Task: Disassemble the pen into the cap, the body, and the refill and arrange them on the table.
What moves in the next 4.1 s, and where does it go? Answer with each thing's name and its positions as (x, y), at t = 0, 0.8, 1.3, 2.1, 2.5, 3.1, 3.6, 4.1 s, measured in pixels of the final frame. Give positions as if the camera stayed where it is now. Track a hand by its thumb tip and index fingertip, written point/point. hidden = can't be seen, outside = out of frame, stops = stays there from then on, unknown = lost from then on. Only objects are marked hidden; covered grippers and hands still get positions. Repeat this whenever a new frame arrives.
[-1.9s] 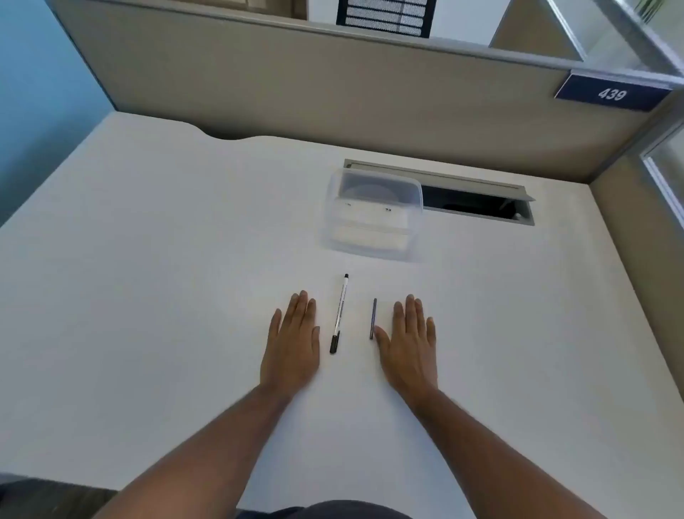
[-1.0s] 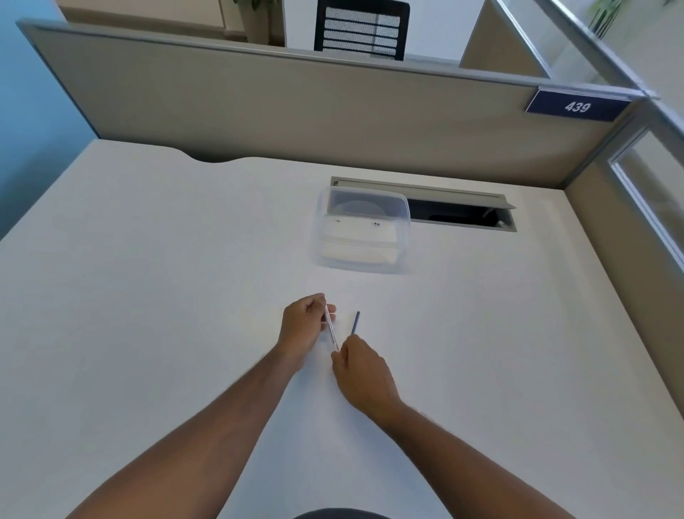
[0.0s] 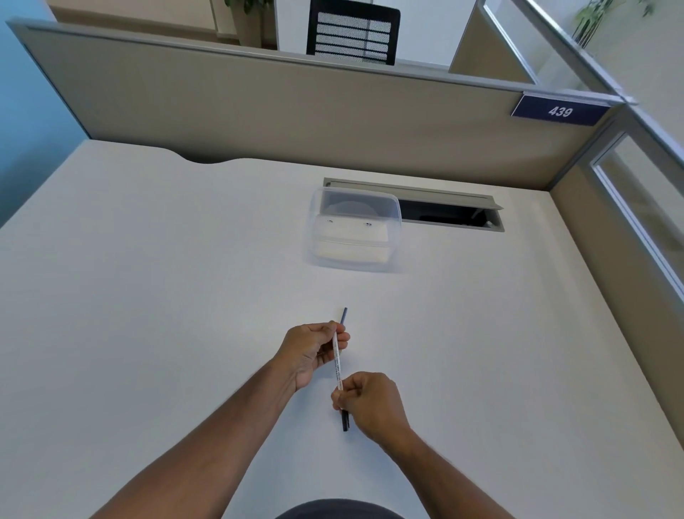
white pen body with black cap: (340, 380) (345, 371) (356, 378) (388, 335) (399, 319) (419, 313) (419, 317) (395, 296)
small black pen end plug: hidden hidden (296, 297) hidden hidden (372, 333) (383, 331) (383, 326)
left hand: (334, 327)/(343, 331) (329, 324)/(336, 323) (293, 281)/(289, 288) (310, 312)/(305, 315) (302, 314)/(305, 317) (362, 323)/(367, 335) (379, 313)/(374, 321) (306, 313)/(313, 315)
right hand: (336, 392)/(338, 400) (340, 380)/(353, 398) (358, 386)/(366, 402) (405, 339)/(382, 323) (394, 325)/(387, 322) (413, 314)/(407, 310) (413, 318)/(408, 313) (390, 298)/(380, 294)

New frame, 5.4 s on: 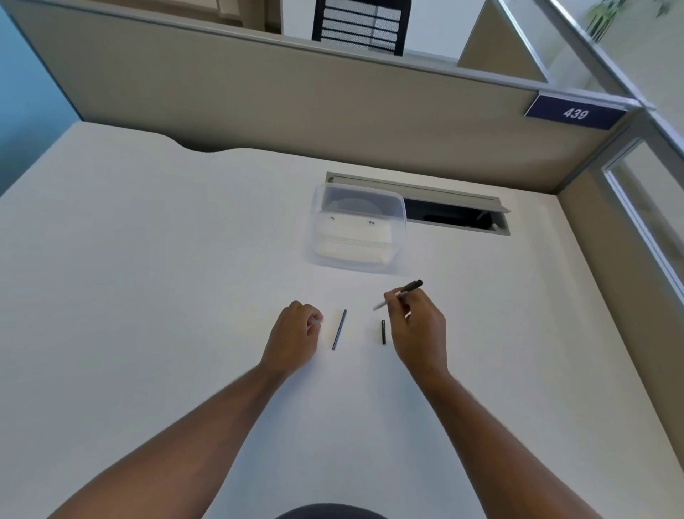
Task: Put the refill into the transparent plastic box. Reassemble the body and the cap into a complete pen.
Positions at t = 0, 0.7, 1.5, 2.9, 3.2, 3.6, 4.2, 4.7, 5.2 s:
white pen body with black cap: (399, 294) (396, 297) (377, 331) (351, 314) stops
thin blue pen refill: (339, 330) (339, 330) (339, 330) (339, 330) (339, 330) (339, 330) (339, 330) (351, 314) (363, 298)
thin dark pen refill: hidden (367, 313) (366, 336) (368, 250) (360, 222) (352, 220) (347, 256) stops
left hand: (309, 323)/(318, 323) (311, 328)/(319, 322) (311, 327)/(319, 322) (313, 331)/(317, 318) (315, 326)/(314, 300) (315, 325)/(314, 298) (316, 326)/(314, 299) (315, 325)/(314, 296) (336, 324)/(338, 299)
right hand: (391, 296)/(393, 309) (391, 299)/(389, 307) (369, 329)/(387, 350) (378, 254)/(381, 257) (375, 223)/(368, 220) (371, 218)/(359, 215) (346, 271)/(350, 275) (335, 325)/(342, 329) (369, 308)/(369, 315)

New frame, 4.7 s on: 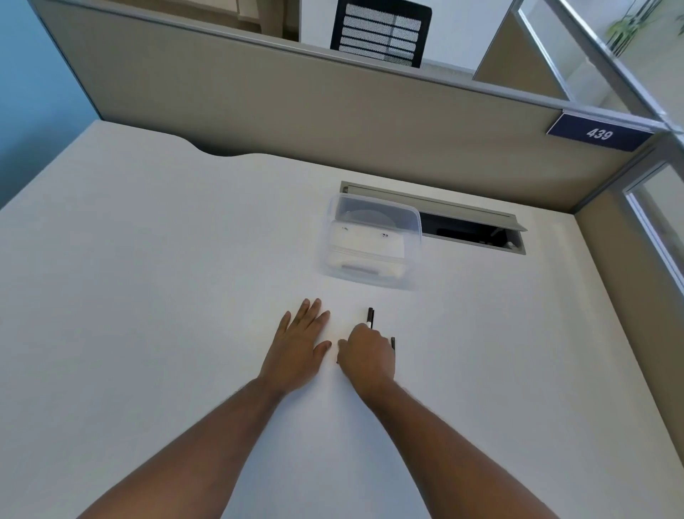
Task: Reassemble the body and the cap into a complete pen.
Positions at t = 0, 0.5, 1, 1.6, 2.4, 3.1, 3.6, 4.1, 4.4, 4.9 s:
white pen body with black cap: (370, 323) (370, 323) (373, 357) (370, 356) (367, 354) (345, 361) (353, 370) (353, 378) (353, 380) (355, 385)
small black pen end plug: (393, 345) (393, 345) (393, 345) (393, 345) (393, 345) (387, 345) (378, 303) (373, 304) stops
thin blue pen refill: (361, 330) (375, 314) (400, 315) (399, 306) (405, 298) hidden hidden hidden hidden hidden
left hand: (325, 339)/(324, 309) (345, 339)/(349, 313) (351, 356)/(369, 354) (350, 342)/(352, 355) (352, 340)/(361, 341) (343, 338)/(351, 335) (346, 342)/(355, 338) (350, 346)/(361, 343) (349, 347)/(361, 344) (351, 350)/(362, 349)
right hand: (344, 340)/(352, 345) (381, 326)/(381, 332) (406, 323)/(405, 328) (403, 311)/(398, 306) (406, 304)/(402, 300) (391, 355)/(391, 360) (386, 298)/(378, 290) (385, 295)/(375, 287) (386, 298)/(375, 290) (383, 300)/(376, 294)

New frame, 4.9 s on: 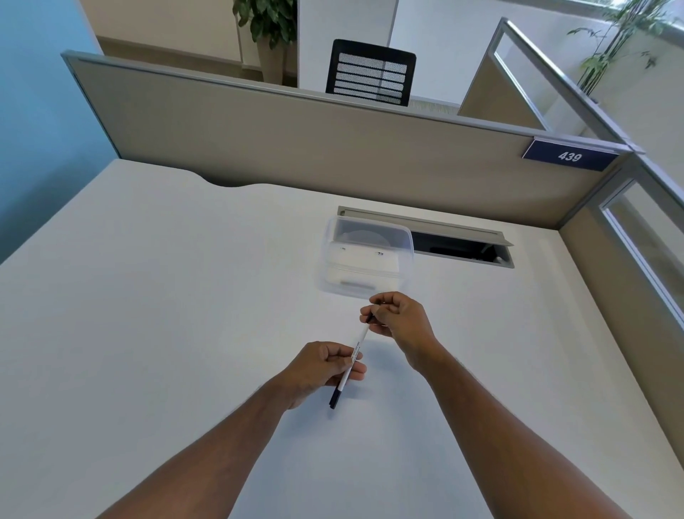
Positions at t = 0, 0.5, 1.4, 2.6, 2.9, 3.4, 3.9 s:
left hand: (351, 358)/(360, 357) (352, 352)/(361, 351) (352, 360)/(362, 357) (354, 359)/(360, 356) (356, 360)/(361, 357) (356, 361)/(360, 360) (328, 342)/(331, 335)
right hand: (379, 310)/(372, 304) (373, 314)/(364, 312) (367, 316)/(370, 327) (365, 318)/(367, 330) (367, 319)/(372, 330) (356, 343)/(357, 353) (350, 346)/(361, 346)

